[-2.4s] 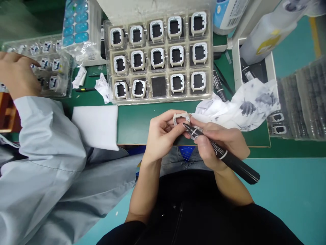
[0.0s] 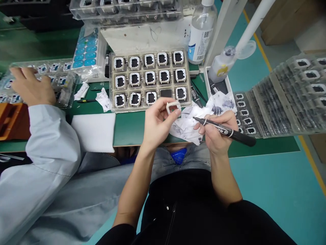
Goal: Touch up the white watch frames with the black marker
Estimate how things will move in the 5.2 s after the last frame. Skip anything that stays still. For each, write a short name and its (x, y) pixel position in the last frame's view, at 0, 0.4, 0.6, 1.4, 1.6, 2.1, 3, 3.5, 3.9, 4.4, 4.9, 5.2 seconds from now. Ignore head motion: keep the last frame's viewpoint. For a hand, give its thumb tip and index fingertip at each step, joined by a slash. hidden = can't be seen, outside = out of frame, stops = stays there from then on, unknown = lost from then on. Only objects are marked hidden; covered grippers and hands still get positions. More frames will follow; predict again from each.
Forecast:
black marker: (225, 131) (211, 136) (209, 132) (203, 135) (202, 135) (202, 135) (203, 135) (201, 137) (203, 135) (202, 136) (205, 136) (205, 134)
white watch frame: (174, 109) (176, 121) (174, 117) (176, 121) stops
left hand: (183, 109)/(177, 104) (181, 115)/(178, 118) (179, 113)/(180, 117) (184, 120)/(182, 120) (182, 121)/(182, 119) (181, 121)/(182, 118) (181, 122)/(183, 119) (180, 122)/(181, 122) (180, 122)/(181, 125) (179, 123)/(180, 126) (182, 122)/(181, 123) (186, 121)/(180, 123)
right hand: (203, 127)/(212, 124) (190, 126)/(197, 124) (188, 124)/(195, 122) (184, 124)/(184, 121) (183, 122)/(184, 122) (182, 124)/(184, 123) (182, 124)/(184, 122) (180, 126)/(180, 125) (183, 123)/(183, 125) (181, 123)/(182, 126) (183, 125)/(186, 125) (183, 126)/(186, 122)

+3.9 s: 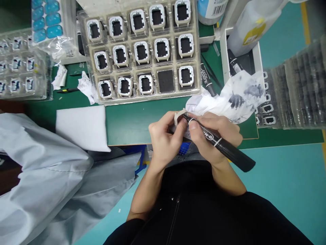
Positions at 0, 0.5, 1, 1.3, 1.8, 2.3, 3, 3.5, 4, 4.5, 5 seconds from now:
black marker: (219, 142) (217, 143) (222, 144) (223, 142) (209, 154) (205, 154) (232, 148) outside outside outside outside
left hand: (186, 118)/(186, 120) (185, 118)/(185, 122) (188, 118)/(187, 119) (194, 117)/(186, 119) (195, 118)/(187, 117) (194, 117)/(187, 116) stops
right hand: (189, 122)/(191, 126) (188, 121)/(189, 128) (190, 125)/(194, 127) (190, 126)/(195, 124) (188, 138)/(193, 142) (187, 138)/(193, 150) (199, 133)/(216, 126) outside outside outside outside

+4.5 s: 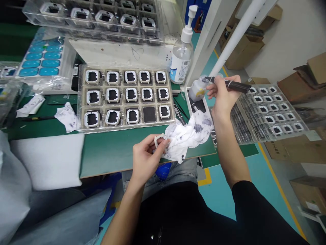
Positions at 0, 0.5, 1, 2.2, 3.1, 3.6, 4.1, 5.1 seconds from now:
black marker: (228, 84) (232, 83) (229, 83) (231, 77) (238, 104) (222, 128) (219, 137) (227, 126)
right hand: (222, 68)/(224, 82) (224, 66)/(227, 80) (218, 68)/(224, 80) (216, 71)/(228, 75) (231, 91)/(235, 107) (216, 116)/(221, 131) (207, 131)/(210, 133) (216, 119)/(222, 113)

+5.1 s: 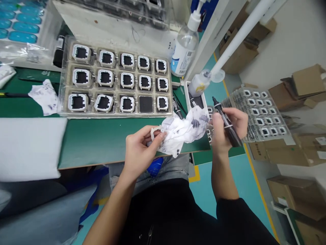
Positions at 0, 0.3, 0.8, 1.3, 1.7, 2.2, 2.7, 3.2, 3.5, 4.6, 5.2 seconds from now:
black marker: (226, 122) (218, 95) (219, 89) (223, 86) (237, 112) (210, 131) (207, 138) (207, 135) (232, 115) (223, 84) (230, 101)
right hand: (216, 114)/(223, 109) (209, 90)/(211, 84) (209, 84)/(210, 80) (212, 82)/(215, 77) (223, 103)/(227, 102) (203, 125)/(203, 128) (197, 135)/(200, 133) (202, 134)/(201, 129) (227, 102)/(218, 101) (211, 81)/(219, 78) (224, 91)/(227, 100)

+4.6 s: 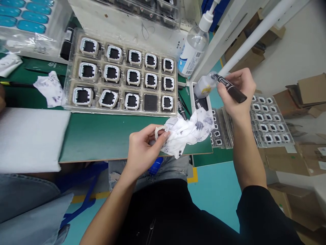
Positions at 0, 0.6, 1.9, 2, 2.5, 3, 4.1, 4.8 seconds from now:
black marker: (230, 88) (236, 105) (212, 141) (210, 140) (203, 172) (183, 173) (187, 174) (190, 172)
right hand: (218, 84)/(226, 82) (231, 95)/(233, 105) (201, 138)/(202, 135) (201, 137)/(201, 134) (189, 164)/(198, 159) (174, 168)/(179, 166) (175, 168)/(182, 164) (178, 167)/(186, 164)

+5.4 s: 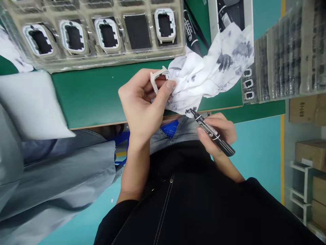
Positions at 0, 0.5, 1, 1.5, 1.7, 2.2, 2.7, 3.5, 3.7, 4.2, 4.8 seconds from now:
black marker: (212, 133) (203, 135) (199, 136) (193, 138) (190, 137) (186, 132) (203, 130) (190, 129) (189, 128) (190, 132) (191, 131)
right hand: (196, 127)/(205, 122) (192, 129)/(187, 129) (188, 134)/(184, 130) (184, 134)/(179, 131) (182, 132)/(178, 131) (188, 133)/(174, 128) (194, 141)/(194, 138) (183, 133)/(194, 130) (184, 132)/(193, 129) (190, 131)/(191, 128) (188, 130)/(193, 131)

